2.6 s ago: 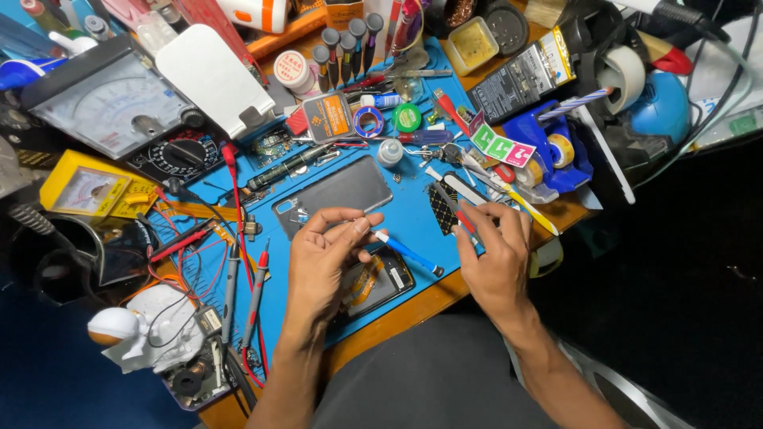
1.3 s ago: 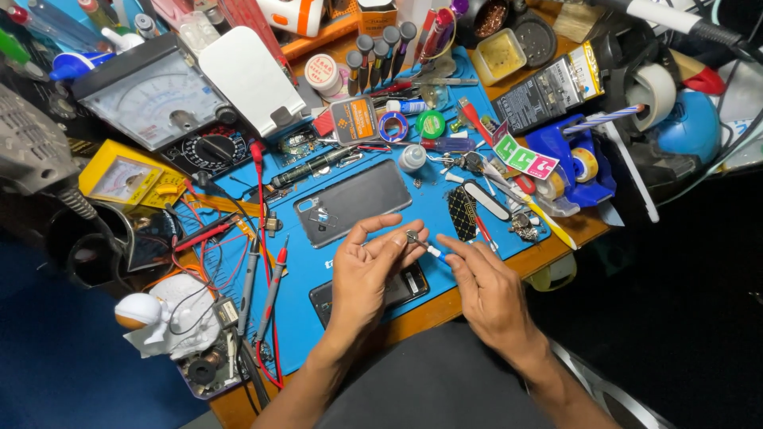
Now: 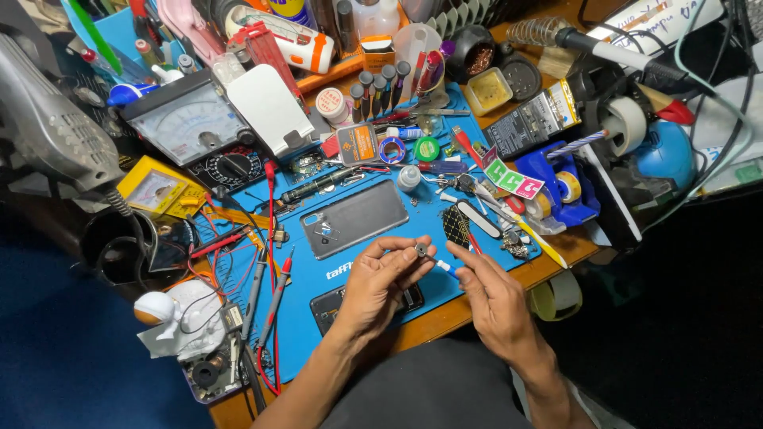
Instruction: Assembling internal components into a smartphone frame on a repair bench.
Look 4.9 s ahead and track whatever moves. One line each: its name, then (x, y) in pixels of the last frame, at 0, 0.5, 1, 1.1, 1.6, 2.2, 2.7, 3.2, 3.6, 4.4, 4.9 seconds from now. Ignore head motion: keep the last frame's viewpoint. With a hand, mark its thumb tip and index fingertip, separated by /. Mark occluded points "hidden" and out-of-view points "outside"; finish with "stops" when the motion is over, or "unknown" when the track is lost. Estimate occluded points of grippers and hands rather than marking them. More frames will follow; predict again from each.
blue precision screwdriver: (451, 271) (452, 266) (460, 274) (463, 276) (471, 281) (449, 339) (454, 349) (455, 333) (452, 301) (456, 281) (449, 264)
small metal ring magnet: (421, 249) (417, 249) (420, 250) (421, 251) (430, 263) (407, 337) (413, 352) (415, 334) (414, 305) (408, 280) (409, 280)
left hand: (413, 253)/(417, 248) (410, 253)/(413, 246) (411, 252)/(414, 247) (413, 256)/(415, 248) (423, 264)/(424, 257) (398, 338)/(406, 328) (414, 363)/(413, 341) (414, 344)/(416, 325) (413, 313)/(414, 295) (406, 292)/(402, 267) (411, 293)/(406, 274)
right hand: (462, 274)/(448, 245) (451, 278)/(446, 264) (436, 294)/(459, 257) (451, 284)/(455, 275) (452, 301)/(457, 264) (479, 340)/(440, 326) (450, 377)/(437, 327) (460, 332)/(454, 333) (456, 301)/(434, 281) (455, 290)/(445, 276) (486, 257)/(481, 251)

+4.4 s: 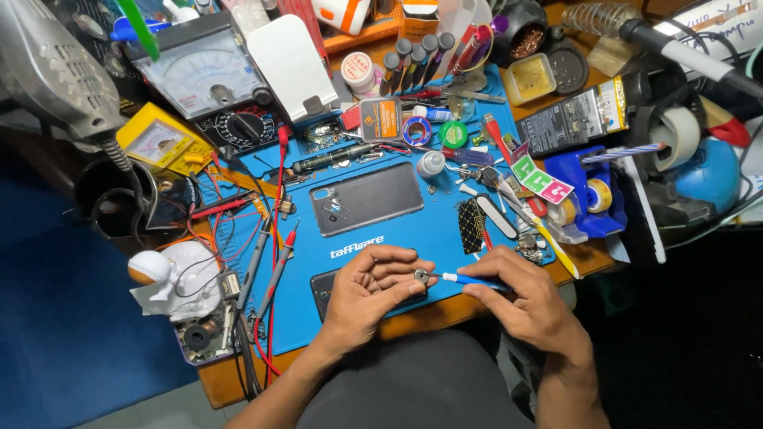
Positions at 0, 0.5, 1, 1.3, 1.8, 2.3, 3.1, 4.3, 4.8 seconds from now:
blue precision screwdriver: (470, 281) (466, 264) (463, 282) (464, 289) (472, 292) (475, 290) (464, 293) (472, 298) (471, 296)
small metal ring magnet: (421, 275) (421, 274) (419, 285) (421, 285) (423, 286) (426, 284) (429, 292) stops
left hand: (417, 288)/(415, 260) (422, 288)/(418, 267) (419, 295)/(415, 277) (419, 299)/(418, 278) (423, 300)/(421, 279) (429, 300)/(418, 245) (428, 306)/(421, 267) stops
right hand: (467, 291)/(459, 274) (507, 262)/(502, 255) (492, 277)/(485, 293) (477, 282)/(464, 285) (466, 304)/(462, 290) (460, 306)/(445, 266) (467, 293)/(455, 294) (454, 307)/(456, 299) (453, 310)/(438, 267)

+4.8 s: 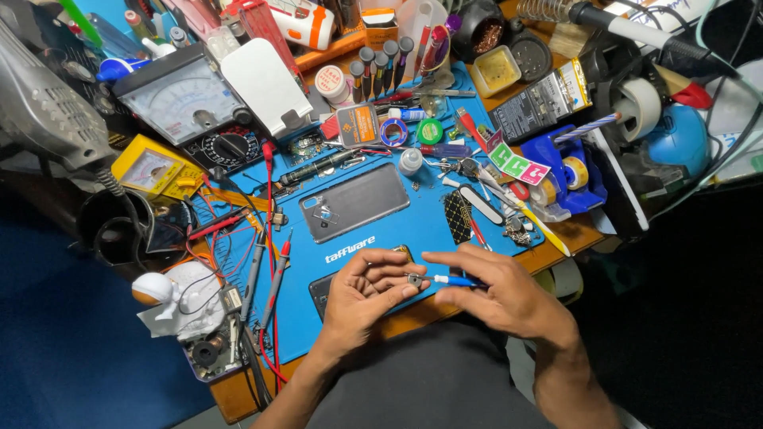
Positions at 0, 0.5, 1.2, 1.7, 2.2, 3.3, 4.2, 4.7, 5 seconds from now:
blue precision screwdriver: (455, 281) (447, 282) (447, 282) (461, 288) (461, 292) (445, 228) (457, 231) stops
small metal ring magnet: (415, 280) (416, 282) (417, 281) (419, 281) (420, 282) (366, 246) (360, 249) stops
left hand: (413, 292)/(406, 261) (415, 293)/(408, 261) (416, 294)/(409, 260) (418, 294)/(408, 260) (417, 292)/(411, 259) (369, 256)/(352, 226) (363, 258)/(346, 230) stops
right hand: (439, 296)/(422, 257) (447, 285)/(444, 288) (451, 279)/(441, 282) (439, 313)/(446, 284) (435, 299)/(443, 297) (417, 237)/(420, 195) (453, 232)/(454, 216) (452, 232)/(452, 216) (457, 238)/(455, 219)

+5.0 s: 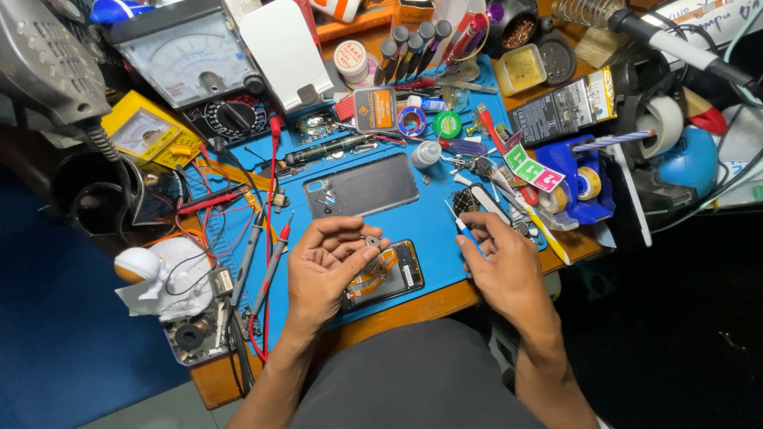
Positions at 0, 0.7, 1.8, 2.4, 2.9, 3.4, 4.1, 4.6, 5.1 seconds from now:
right hand: (467, 239)/(466, 219) (455, 242)/(441, 203) (456, 236)/(462, 222) (457, 236)/(462, 210) (452, 237)/(441, 198) (450, 245)/(447, 191) (454, 235)/(458, 224) (453, 233)/(456, 222) (462, 240)/(463, 227)

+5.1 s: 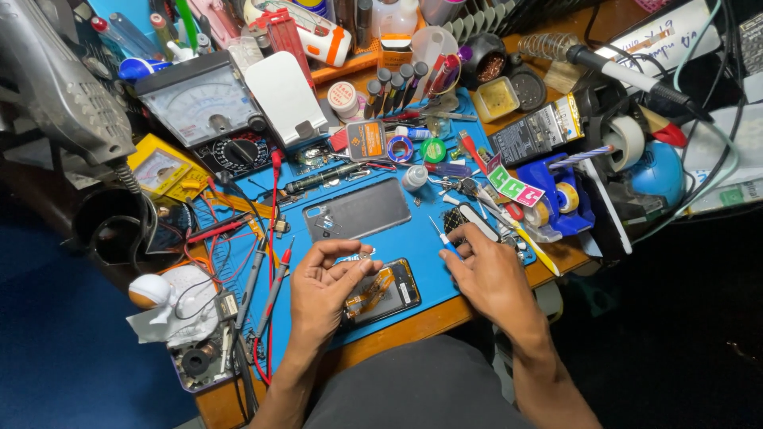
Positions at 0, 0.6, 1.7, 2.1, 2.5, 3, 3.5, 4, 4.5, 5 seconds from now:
blue precision screwdriver: (448, 244) (446, 248) (429, 286) (446, 280) (451, 264) (433, 252) hidden hidden hidden hidden
small metal ring magnet: (365, 257) (363, 256) (387, 262) (400, 263) (421, 247) (413, 240) hidden hidden hidden hidden
left hand: (369, 263)/(357, 245) (368, 263)/(356, 244) (389, 271)/(377, 250) (404, 276)/(389, 242) (321, 245)/(319, 242) (296, 237)/(297, 235) (284, 253)/(285, 251) (306, 247)/(307, 245) (313, 244)/(306, 233) (322, 252)/(308, 233)
right hand: (450, 252)/(451, 241) (446, 256)/(437, 225) (422, 296)/(420, 275) (435, 284)/(428, 275) (442, 264)/(443, 256) (406, 245)/(405, 233) (345, 233)/(311, 221) (341, 226)/(309, 206) (339, 225)/(310, 214) (347, 232)/(307, 224)

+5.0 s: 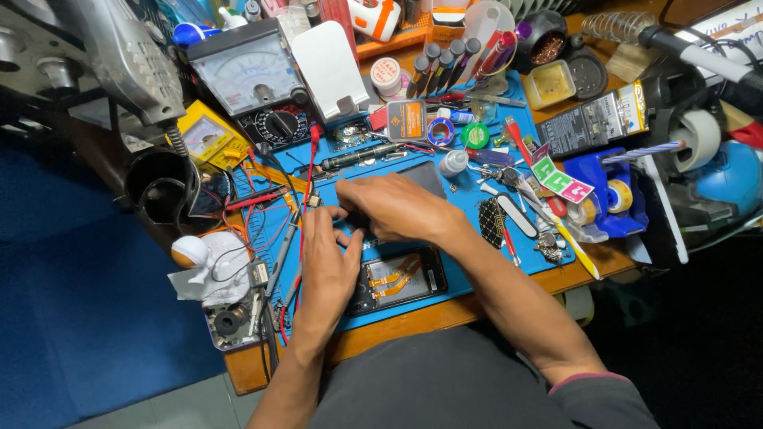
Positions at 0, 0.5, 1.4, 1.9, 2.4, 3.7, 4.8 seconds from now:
dark phone back cover: (396, 194) (390, 220) (389, 227) (387, 229) (381, 228) (391, 223) (391, 223)
small blue SIM tray: hidden (367, 226) (370, 228) (370, 229) (379, 222) (410, 261) (339, 284)
left hand: (356, 235)/(344, 215) (374, 247)/(358, 215) (372, 250)/(359, 210) (371, 250)/(359, 211) (357, 253)/(350, 218) (396, 253)/(395, 260) (328, 269)/(330, 275)
right hand: (382, 217)/(344, 205) (375, 232)/(354, 208) (373, 234)/(368, 204) (373, 237)/(368, 204) (380, 231)/(376, 200) (424, 269)/(422, 264) (459, 321)/(458, 312)

